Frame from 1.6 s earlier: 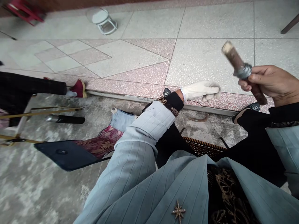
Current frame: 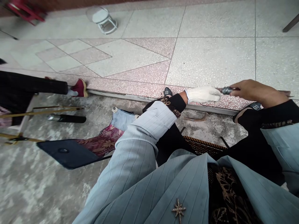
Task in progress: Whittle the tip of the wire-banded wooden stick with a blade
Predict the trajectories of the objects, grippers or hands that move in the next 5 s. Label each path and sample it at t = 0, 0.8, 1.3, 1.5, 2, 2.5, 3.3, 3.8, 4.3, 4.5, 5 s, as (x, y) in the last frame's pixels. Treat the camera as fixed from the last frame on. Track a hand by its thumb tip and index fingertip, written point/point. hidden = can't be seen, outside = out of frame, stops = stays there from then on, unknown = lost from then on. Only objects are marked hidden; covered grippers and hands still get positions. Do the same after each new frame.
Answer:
wire-banded wooden stick: (229, 91) (236, 72) (237, 72) (237, 72) (230, 81) (235, 87) (230, 104) (237, 72) (227, 111) (236, 76) (231, 79)
left hand: (221, 100)/(215, 104) (224, 98)/(220, 103) (224, 93)/(220, 99) (225, 94)/(220, 101) (223, 101)/(218, 104) (227, 92)/(220, 97) (224, 97)/(219, 100) (226, 98)/(220, 102) (222, 105)/(217, 107) (226, 85)/(221, 94) (222, 98)/(218, 102)
right hand: (225, 92)/(227, 92) (234, 79)/(235, 80) unknown

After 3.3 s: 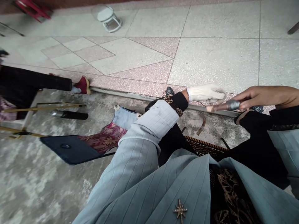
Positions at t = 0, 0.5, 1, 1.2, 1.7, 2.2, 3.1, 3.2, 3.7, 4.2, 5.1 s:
wire-banded wooden stick: (233, 105) (241, 73) (230, 112) (240, 77) (235, 80) (238, 98) (232, 102) (237, 86) (238, 76) hidden hidden
left hand: (227, 98)/(222, 101) (230, 99)/(223, 103) (225, 106)/(220, 108) (230, 86)/(224, 95) (225, 98)/(221, 102) (229, 96)/(226, 99) (223, 96)/(221, 98) (227, 89)/(223, 95) (226, 96)/(222, 101) (227, 92)/(222, 97) (223, 90)/(220, 93)
right hand: (236, 110)/(231, 108) (239, 80)/(239, 80) (235, 114)/(229, 114) (238, 83)/(239, 87) (236, 85)/(235, 86) (239, 107)/(239, 104) (236, 107)/(230, 104) (236, 95)/(233, 94) (239, 83)/(237, 83) unknown

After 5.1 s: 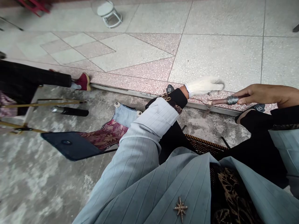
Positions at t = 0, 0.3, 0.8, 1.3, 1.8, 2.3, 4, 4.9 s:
wire-banded wooden stick: hidden (252, 66) (240, 74) (239, 95) (245, 69) (237, 92) (235, 98) (240, 72)
left hand: (225, 88)/(222, 92) (228, 88)/(225, 93) (227, 96)/(221, 101) (229, 92)/(224, 96) (227, 96)/(223, 100) (229, 92)/(225, 98) (228, 93)/(225, 97) (227, 98)/(222, 102)

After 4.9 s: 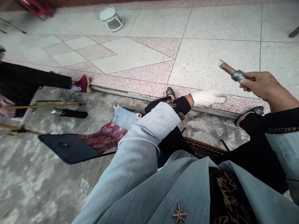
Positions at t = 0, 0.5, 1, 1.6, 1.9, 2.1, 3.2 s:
wire-banded wooden stick: (239, 76) (232, 92) (239, 95) (235, 83) (228, 111) (241, 102) (239, 92)
left hand: (226, 101)/(222, 106) (224, 104)/(219, 107) (230, 96)/(225, 100) (226, 101)/(221, 105) (226, 106)/(220, 108) (231, 97)/(225, 102) (229, 94)/(225, 99)
right hand: (240, 83)/(237, 84) (232, 95)/(233, 96) (237, 103)/(232, 101) (236, 88)/(234, 88) (232, 113)/(227, 113) (241, 102)/(237, 103) (239, 100)/(239, 101)

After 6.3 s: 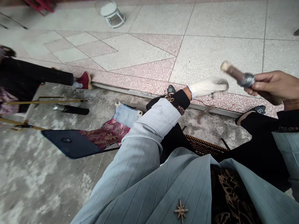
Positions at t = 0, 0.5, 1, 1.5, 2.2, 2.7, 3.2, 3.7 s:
wire-banded wooden stick: (247, 81) (234, 92) (252, 69) (231, 112) (235, 91) (249, 73) (238, 87) (247, 79)
left hand: (229, 89)/(225, 93) (225, 100)/(222, 103) (230, 91)/(226, 96) (227, 100)/(223, 102) (228, 104)/(225, 107) (232, 90)/(227, 96) (230, 100)/(224, 104) (228, 86)/(224, 92)
right hand: (245, 90)/(243, 92) (235, 97)/(235, 97) (248, 76)/(247, 78) (238, 113)/(232, 113) (235, 95)/(236, 95) (247, 81)/(246, 83) (237, 90)/(237, 90) (243, 88)/(244, 90)

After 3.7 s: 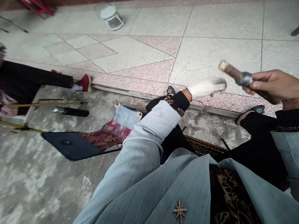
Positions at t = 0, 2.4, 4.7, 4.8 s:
wire-banded wooden stick: (245, 80) (240, 79) hidden (251, 73)
left hand: (226, 87)/(223, 93) (231, 99)/(224, 103) (229, 97)/(225, 101) (231, 92)/(226, 98)

